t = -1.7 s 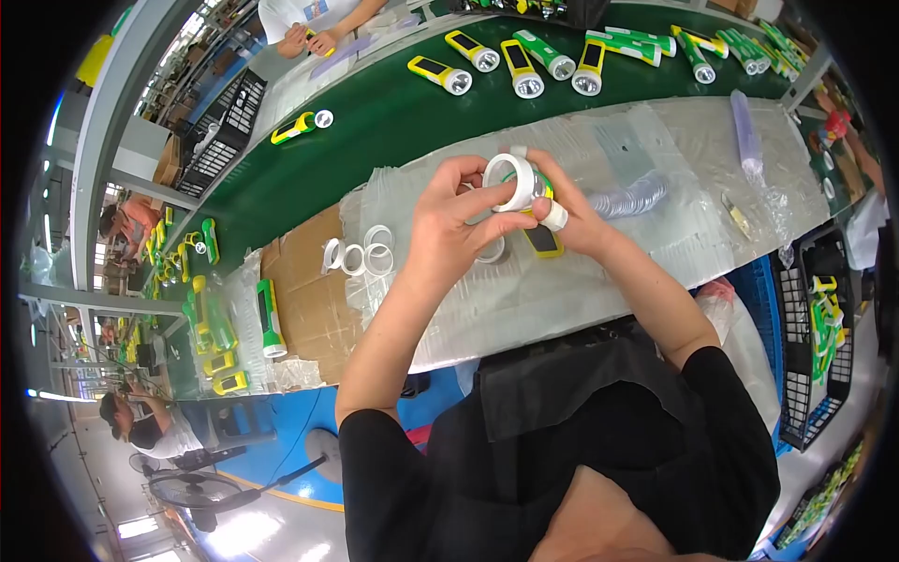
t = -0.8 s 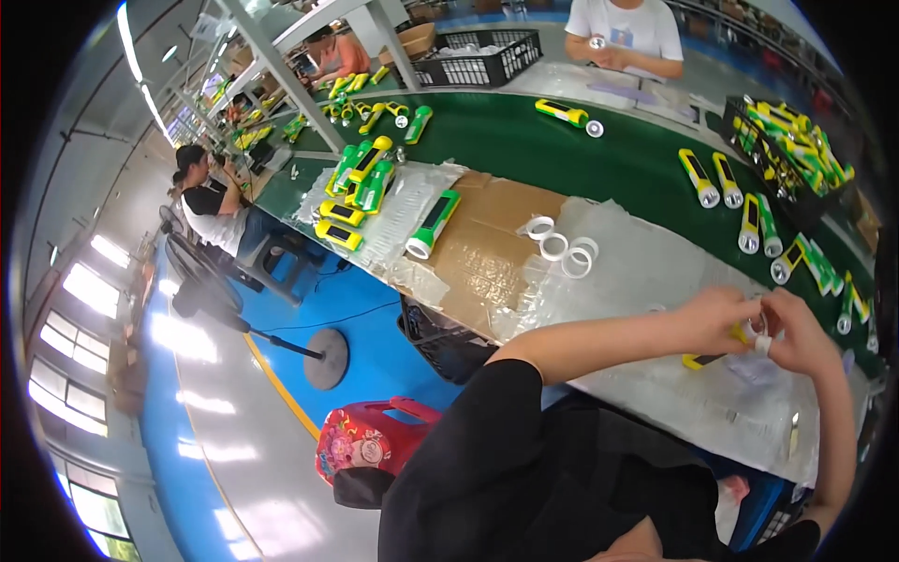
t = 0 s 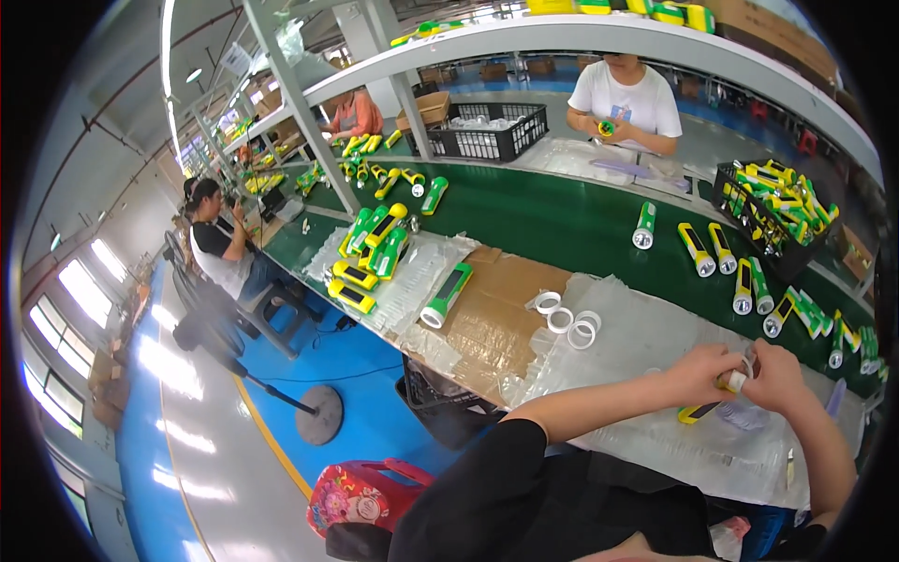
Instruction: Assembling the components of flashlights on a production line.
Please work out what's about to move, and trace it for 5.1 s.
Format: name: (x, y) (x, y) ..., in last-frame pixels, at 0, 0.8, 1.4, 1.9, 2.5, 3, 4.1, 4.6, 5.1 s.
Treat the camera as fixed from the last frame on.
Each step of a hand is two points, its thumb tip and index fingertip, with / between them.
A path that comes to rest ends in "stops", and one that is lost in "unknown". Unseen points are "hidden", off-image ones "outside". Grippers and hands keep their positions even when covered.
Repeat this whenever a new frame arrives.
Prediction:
yellow flashlight: (709, 400) (725, 390) (706, 398) (693, 404) (675, 270) (683, 263) (703, 267) stops
green flashlight: hidden hidden hidden hidden (391, 251) (391, 251) (439, 196) (681, 330) (729, 416)
yellow flashlight: (385, 225) (385, 225) (385, 225) (385, 225) (385, 225) (385, 225) (458, 219) (679, 290) (667, 327)
white plastic ring: (744, 368) (749, 367) (741, 366) (708, 356) (658, 277) (670, 270) hidden hidden (733, 300)
left hand: (728, 398)/(736, 375) (712, 408)/(734, 381) (716, 393)/(732, 373) (720, 378)/(713, 360) (508, 256)/(493, 228) (395, 259)/(374, 228) (448, 223)/(438, 218) (670, 334)/(663, 306) (646, 363)/(663, 331)
right hand: (738, 383)/(756, 364) (723, 402)/(744, 376) (723, 390)/(739, 368) (672, 408)/(685, 383) (692, 280)/(677, 253) (710, 283)/(692, 258) (672, 273)/(681, 245) (673, 322)/(675, 311) (742, 391)/(739, 376)

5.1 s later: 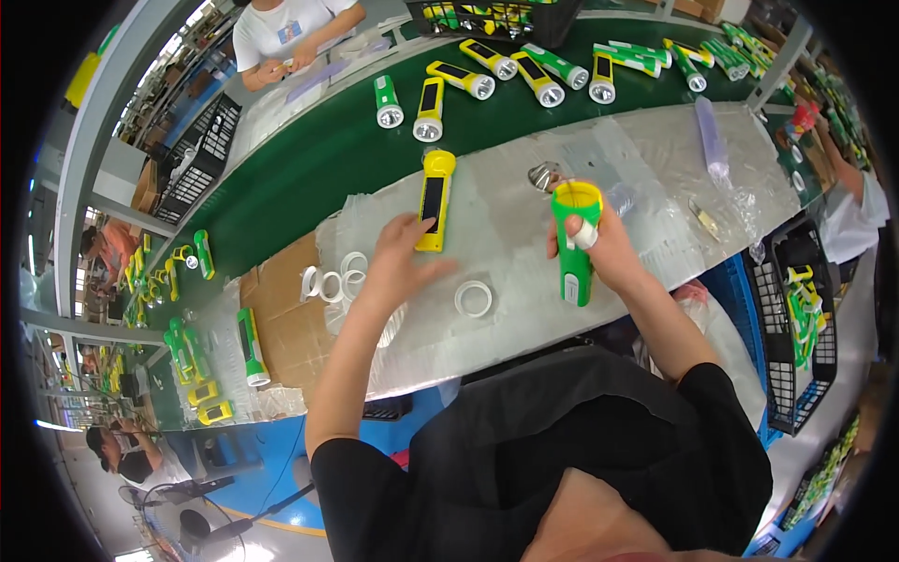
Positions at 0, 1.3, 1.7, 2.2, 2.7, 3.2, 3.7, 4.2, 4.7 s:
green flashlight: (576, 242) (572, 298) (586, 289) (576, 298) (564, 317) (546, 324) (531, 271) (530, 259) (543, 275)
white plastic ring: (473, 298) (484, 282) (466, 249) (461, 255) (457, 261) (457, 261) (460, 254) (493, 240) (527, 244)
left hand: (444, 250)/(432, 208) (503, 302)/(499, 257) (481, 271)/(465, 255) (506, 269)/(506, 238) (527, 300)/(540, 261) (520, 301)/(536, 267) (471, 274)/(458, 262) (504, 278)/(494, 240) (528, 288)/(529, 238)
right hand: (565, 212)/(557, 187) (572, 248)/(543, 240) (597, 248)/(562, 233) (580, 272)/(549, 250) (549, 292)/(524, 271) (526, 300)/(512, 270) (519, 278)/(510, 237) (511, 279)/(499, 229) (547, 264)/(546, 216)

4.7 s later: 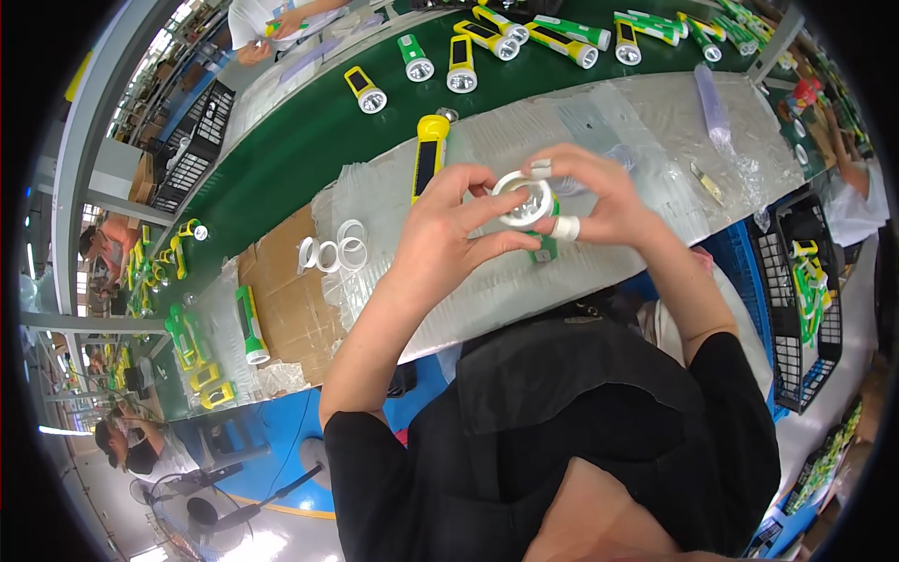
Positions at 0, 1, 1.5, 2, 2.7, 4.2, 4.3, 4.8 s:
green flashlight: (539, 232) (551, 228) (543, 235) (500, 263) (424, 63) (447, 54) stops
yellow flashlight: (428, 157) (428, 157) (428, 157) (428, 157) (428, 157) (512, 243) (524, 257) (576, 255)
white plastic ring: (521, 200) (565, 176) (561, 170) (515, 213) (438, 66) (453, 68) stops
left hand: (525, 247)/(523, 195) (578, 206)/(562, 175) (577, 202)/(562, 171) (567, 223)/(534, 201) (249, 294)/(222, 293) (446, 156)/(486, 159) (463, 154)/(502, 158) (555, 207)/(561, 173)
right hand: (543, 221)/(540, 172) (564, 204)/(582, 156) (560, 181)/(579, 142) (526, 278)/(524, 237) (446, 46)/(417, 49) (496, 200)/(479, 212) (510, 214)/(488, 225) (562, 213)/(540, 200)

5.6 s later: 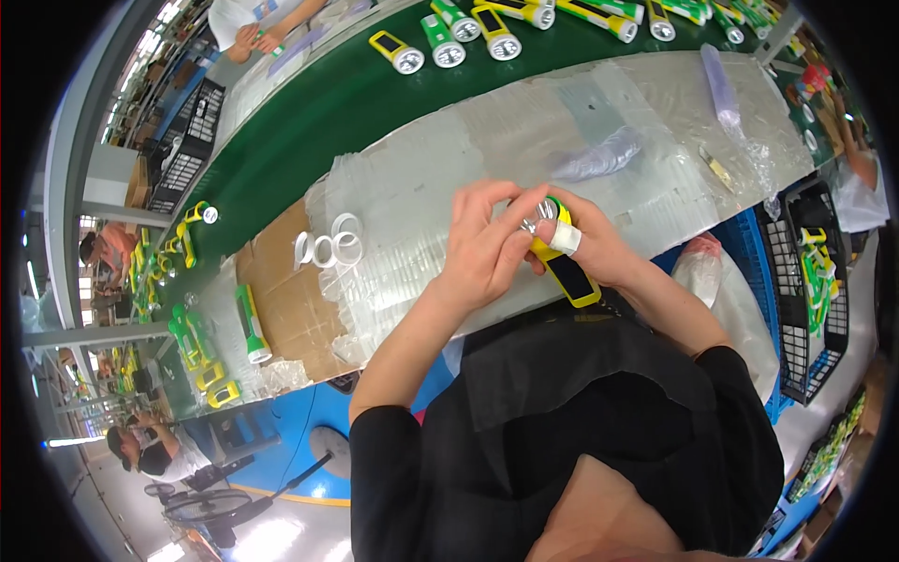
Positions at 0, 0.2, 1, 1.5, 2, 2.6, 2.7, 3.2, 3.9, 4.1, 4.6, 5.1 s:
yellow flashlight: (565, 259) (531, 274) (482, 192) (495, 188) (498, 192) (518, 186) (517, 187) (514, 192) (506, 189) (501, 251) (435, 46) (422, 52)
white plastic ring: (347, 228) (347, 228) (394, 191) (446, 157) (477, 160) (526, 143) (522, 143) (522, 142) (489, 153) (461, 224) (443, 65) (430, 69)
left hand: (525, 228)/(536, 189) (486, 242)/(502, 211) (376, 219)/(367, 188) (449, 184)/(432, 164) (493, 199)/(483, 162) (533, 183)/(517, 148) (532, 180)/(517, 146) (530, 175)/(519, 138) (507, 170)/(479, 153) (501, 237)/(460, 218) (250, 274)/(220, 274) (219, 362)/(220, 391)
right hand: (534, 221)/(517, 207) (482, 238)/(468, 227) (451, 175)/(441, 151) (460, 176)/(453, 139) (504, 170)/(485, 114) (541, 172)/(528, 141) (533, 173)/(528, 138) (507, 165)/(538, 114) (494, 205)/(499, 160) (491, 286)/(466, 245) (440, 41)/(405, 45) (438, 65)/(402, 57)

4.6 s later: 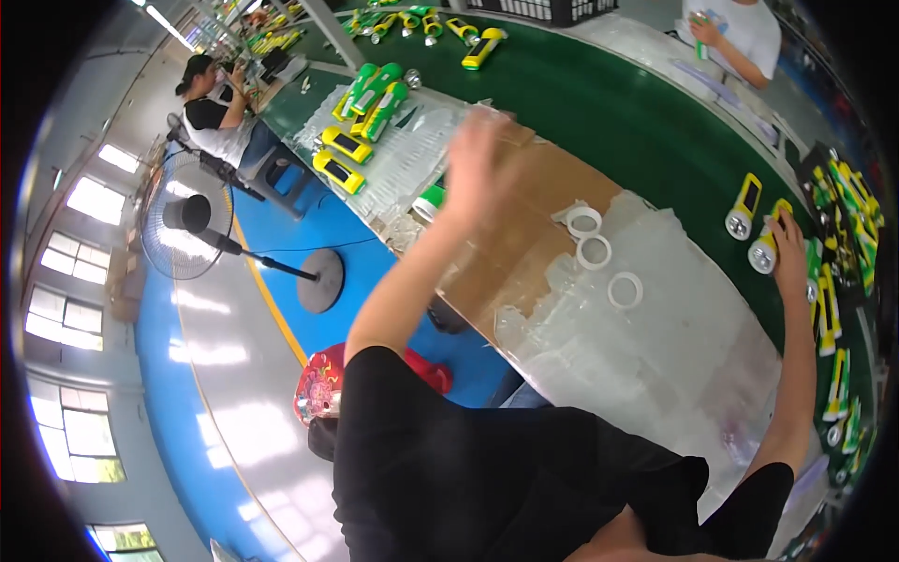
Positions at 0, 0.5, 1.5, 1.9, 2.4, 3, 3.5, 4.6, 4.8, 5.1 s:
yellow flashlight: (339, 173) (321, 166) (752, 394) (718, 485) (693, 503) (706, 511) (702, 501) (739, 426) (733, 431) (739, 452)
yellow flashlight: (346, 145) (346, 145) (706, 321) (694, 341) stops
white plastic ring: (625, 291) (625, 291) (625, 291) (625, 291) (625, 291) (625, 291) (625, 291) (740, 346) (758, 393) (755, 403)
left hand: (521, 162)/(503, 125) (363, 144)/(330, 158) (695, 373)/(712, 351) (730, 381)/(751, 361) (728, 467)/(724, 463) (718, 416)/(745, 400) (705, 456)/(731, 448) (720, 364)/(742, 333) (732, 413)/(751, 394) (727, 418)/(751, 399)
right hand: (782, 249)/(771, 219) (770, 268)/(770, 233) (780, 377)/(777, 359) (736, 480)/(719, 424) (703, 469)/(705, 439) (730, 492)/(731, 459) (713, 467)/(718, 435) (734, 396)/(746, 364) (729, 391)/(750, 360) (742, 411)/(770, 375)

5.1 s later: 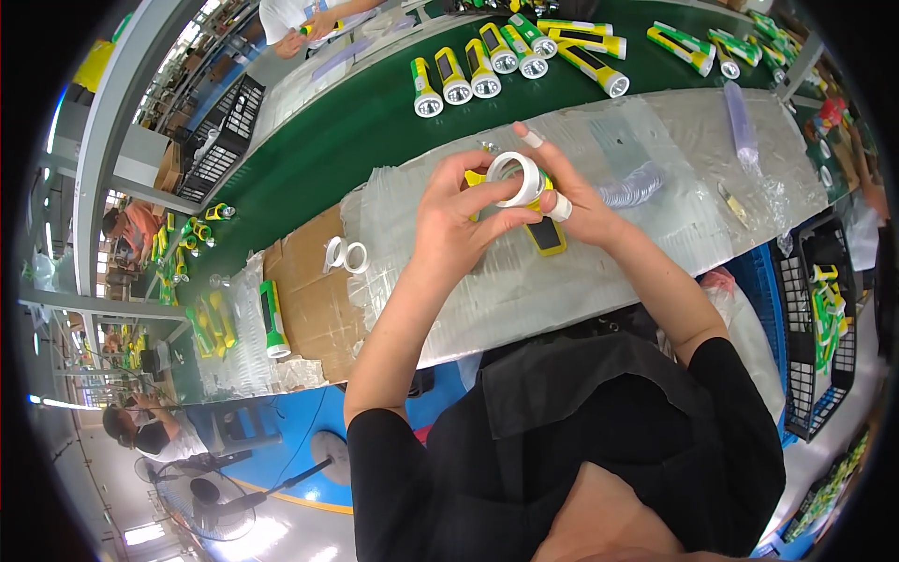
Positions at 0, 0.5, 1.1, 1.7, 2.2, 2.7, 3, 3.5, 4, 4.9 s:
yellow flashlight: (542, 222) (561, 218) (564, 221) (564, 228) (392, 110) (410, 99) (402, 103) (389, 103) stops
green flashlight: hidden hidden hidden hidden (191, 316) (204, 304) (211, 305) (329, 158) (634, 209) (619, 272)
yellow flashlight: hidden hidden hidden hidden (203, 319) (214, 295) (223, 296) (329, 155) (464, 186) (467, 211)
white plastic ring: (513, 180) (571, 175) (574, 164) (533, 187) (400, 129) (416, 116) (410, 119) (393, 120) stops
left hand: (527, 215)/(514, 181) (577, 214)/(569, 175) (579, 202)/(572, 170) (556, 200)/(525, 193) (296, 233)/(258, 219) (233, 305)/(220, 315) (237, 301)/(231, 315) (373, 207)/(393, 185) (514, 208)/(486, 190) (593, 238)/(603, 203)
right hand: (523, 196)/(515, 145) (603, 193)/(573, 161) (580, 184)/(603, 145) (531, 254)/(537, 212) (379, 120)/(349, 120) (398, 95)/(374, 101) (400, 110)/(378, 104) (420, 124)/(404, 123) (628, 172)/(612, 163) (600, 243)/(582, 217)

